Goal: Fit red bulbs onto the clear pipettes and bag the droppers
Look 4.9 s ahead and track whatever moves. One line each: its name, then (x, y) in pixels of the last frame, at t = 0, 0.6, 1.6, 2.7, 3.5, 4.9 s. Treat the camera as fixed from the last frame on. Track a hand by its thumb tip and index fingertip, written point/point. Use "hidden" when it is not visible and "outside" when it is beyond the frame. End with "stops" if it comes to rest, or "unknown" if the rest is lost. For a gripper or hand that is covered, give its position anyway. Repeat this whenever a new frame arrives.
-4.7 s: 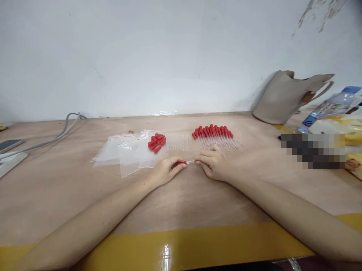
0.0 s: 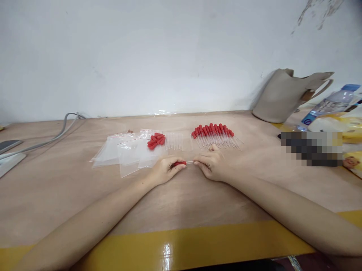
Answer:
red rubber bulb: (181, 163) (181, 162) (225, 131) hidden hidden hidden
red rubber bulb: hidden hidden hidden (157, 144) (175, 159) (181, 163)
clear pipette: hidden hidden hidden hidden (204, 148) (193, 161)
left hand: (184, 165)/(186, 164) (186, 165)/(187, 161) (183, 162)/(185, 152) (160, 144)/(159, 143) (170, 161)/(172, 158) (186, 166)/(186, 166)
right hand: (197, 162)/(195, 164) (193, 161)/(197, 166) (220, 133)/(223, 135) (190, 142)/(191, 143) (205, 150)/(202, 150) (199, 161)/(191, 161)

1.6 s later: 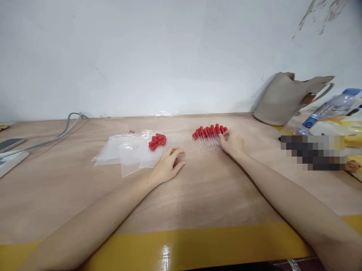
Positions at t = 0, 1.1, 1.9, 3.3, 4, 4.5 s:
red rubber bulb: hidden (158, 145) (175, 160) (182, 164) (179, 163) (180, 162)
clear pipette: hidden hidden (205, 149) (193, 162) stops
left hand: (184, 163)/(186, 153) (161, 145)/(160, 143) (171, 162)/(173, 159) (186, 167)/(187, 167) (185, 167)/(185, 165) (185, 165)/(185, 162)
right hand: (221, 135)/(223, 137) (191, 143)/(192, 144) (206, 152)/(203, 151) (200, 162)/(191, 162) (198, 162)/(197, 166) (195, 161)/(197, 167)

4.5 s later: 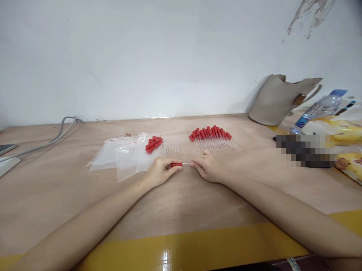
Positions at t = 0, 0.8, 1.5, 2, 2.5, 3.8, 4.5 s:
red rubber bulb: (176, 164) (221, 135) hidden hidden hidden hidden hidden
red rubber bulb: hidden hidden hidden hidden (149, 145) (179, 162) (180, 167)
clear pipette: hidden hidden hidden (189, 145) (202, 152) (190, 162) (191, 166)
left hand: (182, 168)/(182, 164) (180, 166)/(182, 163) (171, 156)/(171, 154) (153, 144)/(154, 138) (153, 146)/(154, 143) (182, 163)/(184, 165) (185, 170)/(186, 169)
right hand: (192, 163)/(194, 169) (216, 136)/(218, 141) (183, 145)/(186, 145) (198, 150)/(193, 147) (204, 154)/(202, 154) (195, 164)/(190, 164) (196, 165)/(196, 168)

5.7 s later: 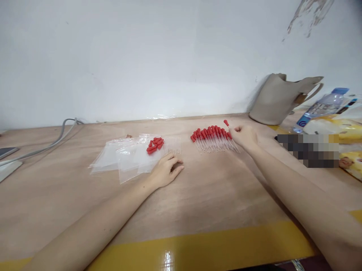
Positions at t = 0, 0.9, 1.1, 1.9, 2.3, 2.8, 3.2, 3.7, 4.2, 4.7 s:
red rubber bulb: hidden hidden hidden hidden (159, 151) (158, 149) (179, 158) (179, 158) (183, 167) (181, 169)
clear pipette: hidden hidden hidden hidden (199, 147) (202, 151) (194, 156) (191, 160) (193, 166) (193, 167)
clear zip bag: (141, 159) (141, 159) (141, 159) (145, 159) (152, 159) stops
left hand: (183, 167)/(184, 165) (182, 167)/(184, 164) (183, 167)/(184, 165) (159, 150)/(156, 143) (166, 152)/(164, 145) (162, 148)/(163, 147) (180, 161)/(181, 160) (183, 162)/(183, 160) (184, 169)/(186, 170) (186, 171)/(187, 171)
right hand: (231, 132)/(233, 135) (214, 142)/(214, 143) (192, 147)/(191, 147) (187, 151)/(184, 146) (204, 153)/(202, 152) (205, 154)/(202, 153) (199, 159)/(196, 160) (196, 163)/(193, 163) (198, 166)/(195, 168) (198, 166)/(199, 170)

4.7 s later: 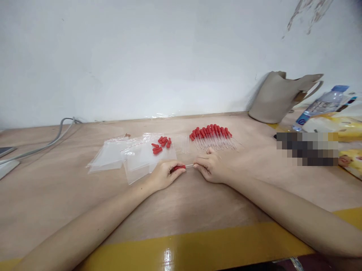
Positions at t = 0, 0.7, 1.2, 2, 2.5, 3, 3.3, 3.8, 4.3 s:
red rubber bulb: (179, 167) (179, 164) (216, 134) hidden hidden hidden hidden hidden hidden
red rubber bulb: hidden hidden hidden (157, 149) (156, 149) (179, 158) (178, 159) (182, 168) (183, 170)
clear pipette: hidden hidden hidden hidden (189, 135) (192, 155) (191, 159) (191, 166) (193, 167)
left hand: (184, 169)/(185, 169) (183, 166)/(185, 165) (177, 162)/(179, 160) (159, 149)/(159, 149) (158, 149)/(158, 152) (178, 160)/(181, 155) (181, 162)/(182, 161) (183, 168)/(185, 170) (185, 171)/(187, 173)
right hand: (196, 165)/(197, 168) (191, 164)/(196, 169) (210, 136)/(212, 140) (191, 141)/(192, 143) (193, 141)/(194, 142) (199, 159)/(196, 157) (198, 163)/(195, 162) (197, 166)/(192, 168) (198, 166)/(194, 168)

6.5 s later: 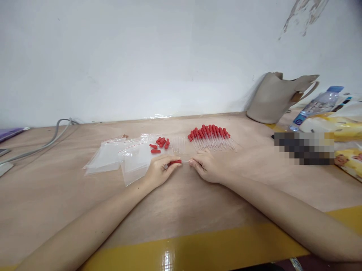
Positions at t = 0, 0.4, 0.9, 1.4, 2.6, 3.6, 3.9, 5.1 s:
red rubber bulb: (176, 162) (204, 138) (224, 128) (230, 137) hidden hidden hidden hidden
clear pipette: (187, 161) (208, 148) (228, 138) hidden hidden hidden hidden hidden
red rubber bulb: hidden hidden hidden hidden (156, 151) (174, 159) (176, 164) (175, 166)
left hand: (180, 164)/(181, 161) (172, 161)/(171, 158) (172, 161)/(171, 162) (172, 162)/(171, 162) (158, 151)/(159, 151) (177, 161)/(179, 161) (178, 165)/(180, 165) (181, 169)/(181, 167)
right hand: (191, 161)/(195, 169) (205, 145)/(206, 152) (228, 135)/(229, 140) (225, 137)/(229, 140) (180, 143)/(183, 142) (191, 164)/(186, 162) (191, 165)/(184, 165) (192, 165)/(192, 168)

